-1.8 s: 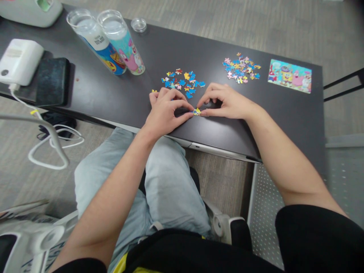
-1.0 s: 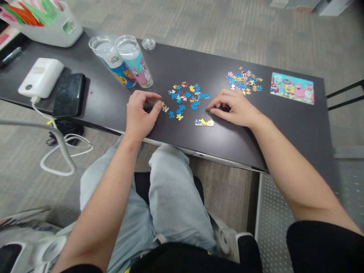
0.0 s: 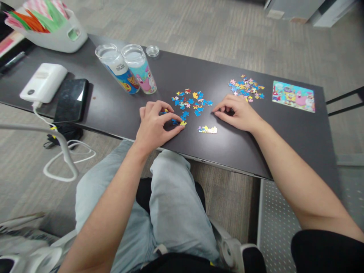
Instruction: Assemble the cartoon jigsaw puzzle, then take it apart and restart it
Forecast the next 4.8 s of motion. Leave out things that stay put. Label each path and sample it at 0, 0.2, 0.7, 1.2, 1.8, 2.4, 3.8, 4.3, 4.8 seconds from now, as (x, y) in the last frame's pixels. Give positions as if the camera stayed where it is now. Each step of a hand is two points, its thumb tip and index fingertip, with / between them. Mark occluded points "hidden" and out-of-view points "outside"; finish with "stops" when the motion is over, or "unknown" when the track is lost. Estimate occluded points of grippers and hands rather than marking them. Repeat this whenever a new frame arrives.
yellow jigsaw piece: (183, 124) (183, 124) (184, 126) (207, 124) (215, 124) stops
left hand: (181, 126)/(180, 124) (181, 127)/(180, 126) (180, 127)/(184, 124) (204, 122)/(202, 126) (214, 122)/(213, 124) (201, 116)/(203, 116) (166, 117)/(168, 109) (162, 114)/(167, 111) (164, 107)/(169, 102)
right hand: (212, 115)/(212, 115) (212, 115)/(212, 115) (212, 115)/(212, 115) (213, 113)/(212, 113) (214, 112)/(211, 111) (213, 113)/(212, 109) (203, 102)/(205, 99) (206, 103)/(207, 102) (204, 105)/(204, 105)

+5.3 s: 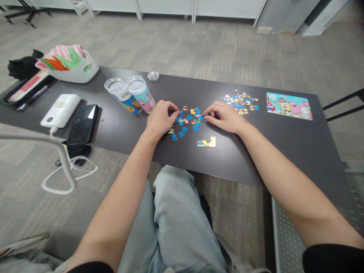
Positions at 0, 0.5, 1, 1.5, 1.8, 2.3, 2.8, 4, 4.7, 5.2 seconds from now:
blue and yellow jigsaw piece: hidden hidden (205, 116) (210, 119) (215, 126) (214, 132) stops
left hand: (175, 114)/(176, 113) (178, 116)/(181, 113) (191, 115)/(191, 112) (210, 129)/(201, 118) (213, 149)/(215, 146) (211, 147)/(212, 140) (212, 150)/(216, 143) (179, 129)/(179, 119) (178, 130)/(183, 121) (184, 133)/(185, 123)
right hand: (201, 119)/(203, 119) (202, 118)/(202, 117) (201, 117)/(201, 113) (204, 119)/(207, 111) (212, 128)/(213, 120) (212, 132)/(213, 128) (208, 133)/(210, 126) (205, 119)/(210, 118) (205, 120)/(205, 117) (206, 118)/(201, 119)

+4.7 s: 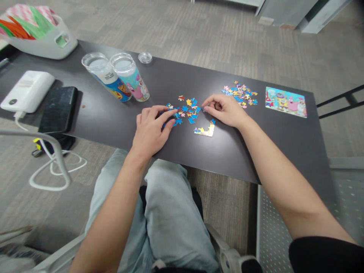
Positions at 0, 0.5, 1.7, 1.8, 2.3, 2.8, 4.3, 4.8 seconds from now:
left hand: (172, 122)/(178, 113) (178, 125)/(180, 115) (172, 123)/(171, 110) (173, 122)/(171, 110) (172, 118)/(169, 104) (173, 120)/(168, 106) (172, 101)/(175, 94) (175, 100)/(180, 97)
right hand: (201, 112)/(201, 110) (202, 110)/(197, 111) (203, 129)/(197, 105) (201, 122)/(197, 105) (200, 116)/(199, 107) stops

